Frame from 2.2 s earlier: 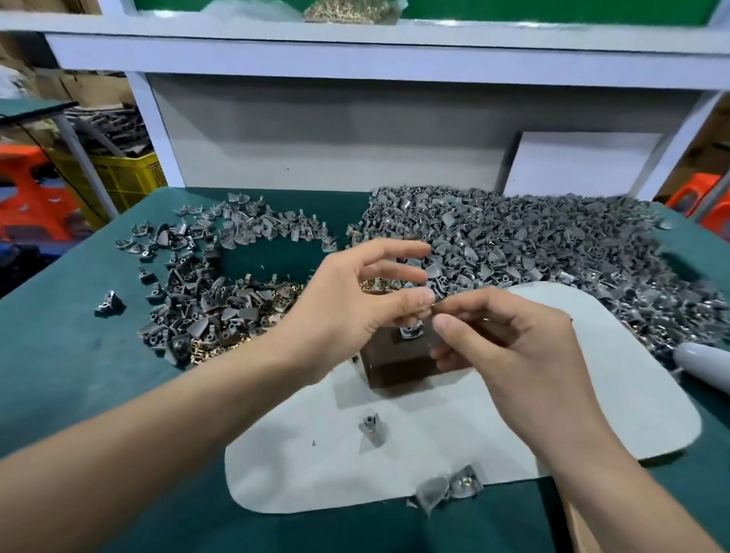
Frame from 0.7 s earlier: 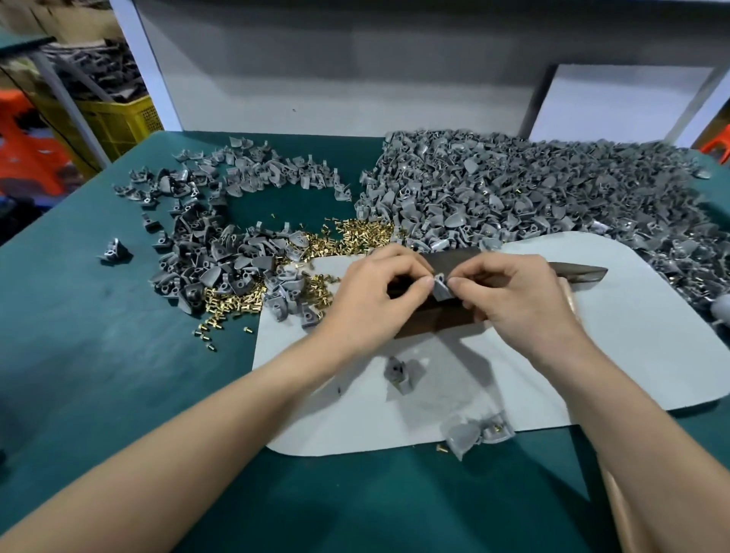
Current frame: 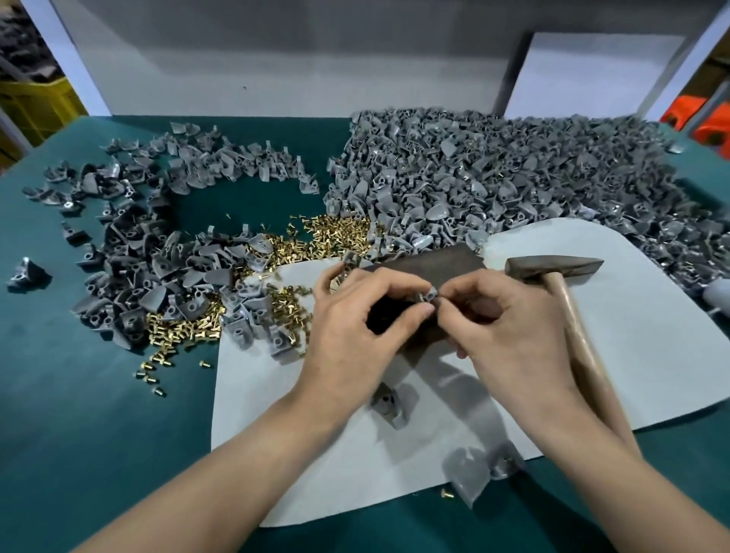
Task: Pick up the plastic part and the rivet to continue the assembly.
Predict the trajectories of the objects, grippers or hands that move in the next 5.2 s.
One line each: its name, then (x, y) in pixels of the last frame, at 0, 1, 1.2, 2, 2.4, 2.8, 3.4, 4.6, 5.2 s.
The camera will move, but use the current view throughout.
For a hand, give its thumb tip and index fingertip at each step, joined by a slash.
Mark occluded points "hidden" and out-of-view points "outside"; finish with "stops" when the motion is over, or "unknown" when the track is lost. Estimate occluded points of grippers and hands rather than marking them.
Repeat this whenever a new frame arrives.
left hand: (444, 308)/(436, 284) (435, 297)/(425, 270) (434, 299)/(426, 272) (435, 305)/(431, 286) (437, 308)/(433, 284) (437, 307)/(430, 284) (436, 304)/(435, 272) (435, 311)/(434, 279) (435, 312)/(438, 277)
right hand: (431, 302)/(429, 300) (440, 297)/(434, 293) (432, 294)/(436, 293) (430, 293)/(433, 296) (431, 296)/(433, 295) (457, 284)/(441, 289) (440, 299)/(439, 297) (436, 299)/(438, 303) (436, 298)/(437, 303)

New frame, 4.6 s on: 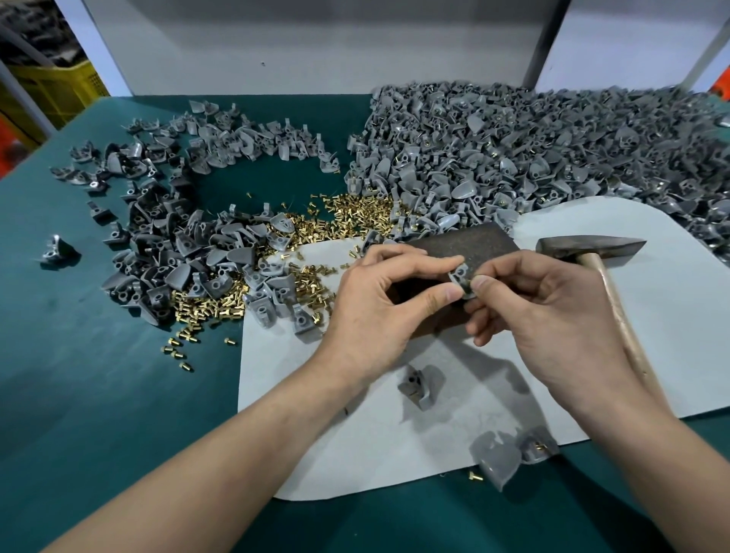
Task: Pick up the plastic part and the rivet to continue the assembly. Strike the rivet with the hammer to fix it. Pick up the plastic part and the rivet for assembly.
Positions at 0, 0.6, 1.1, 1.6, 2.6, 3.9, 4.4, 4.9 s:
hammer with wooden handle: (619, 322) (619, 322) (619, 322) (624, 356) (603, 277) (640, 347) (608, 348) (603, 340)
small gray plastic part: (461, 278) (460, 278) (460, 279) (447, 275) (446, 275) (673, 214) hidden hidden
small brass rivet: hidden hidden (466, 280) (450, 274) (448, 274) (668, 199) hidden hidden
left hand: (464, 291)/(465, 258) (465, 292)/(469, 256) (465, 291)/(463, 258) (440, 279)/(437, 269) (430, 279)/(434, 281) (641, 236)/(647, 240) (302, 157)/(296, 138) (236, 189)/(237, 192)
right hand: (465, 279)/(469, 283) (465, 278)/(467, 283) (493, 273)/(475, 271) (575, 311)/(604, 308) (537, 242)/(517, 217) (593, 269)/(588, 282) (589, 290)/(586, 284) (582, 299)/(597, 275)

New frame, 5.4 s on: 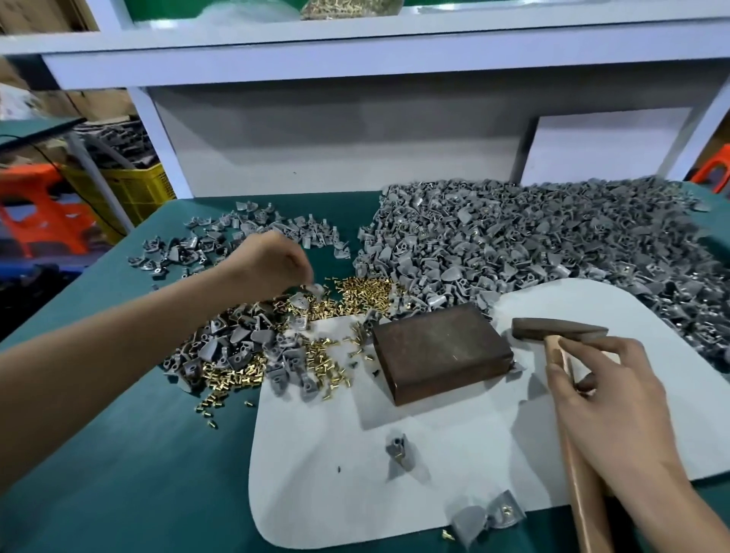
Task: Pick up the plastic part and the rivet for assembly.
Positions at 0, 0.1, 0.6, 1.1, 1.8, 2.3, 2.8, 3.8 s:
left hand: (310, 278)/(315, 283) (355, 286)/(357, 291) (317, 328)/(324, 317) (451, 370)/(457, 330) (333, 339)/(350, 332) (339, 345)/(356, 323) (492, 359)/(491, 345) (433, 332)/(436, 339)
right hand: (550, 361)/(556, 341) (550, 357)/(554, 338) (547, 365)/(547, 342) (545, 370)/(547, 344) (546, 372)/(549, 344) (541, 371)/(542, 342) (494, 368)/(493, 351) (437, 345)/(441, 350)

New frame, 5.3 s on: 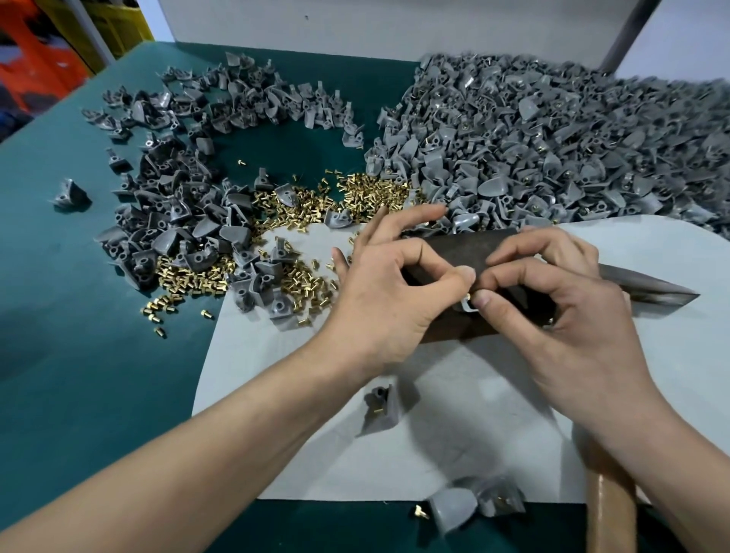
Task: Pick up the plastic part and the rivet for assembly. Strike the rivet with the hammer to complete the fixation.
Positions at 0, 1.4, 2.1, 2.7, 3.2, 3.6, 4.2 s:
hammer with wooden handle: (605, 445) (660, 391) (546, 376) (657, 335) (688, 424) (639, 418) (635, 450)
small gray plastic part: (469, 303) (432, 285) (430, 290) (433, 286) (440, 289) (439, 294) hidden
left hand: (469, 276)/(456, 296) (419, 291)/(417, 284) (413, 297)/(411, 299) (420, 291)/(418, 295) (421, 289)/(417, 298) (420, 292)/(416, 300) (540, 191)/(548, 213)
right hand: (463, 296)/(472, 293) (544, 302)/(546, 318) (463, 285)/(514, 332) (536, 236)/(557, 274) (630, 310)/(606, 313) (606, 319)/(591, 310) (594, 325)/(595, 341)

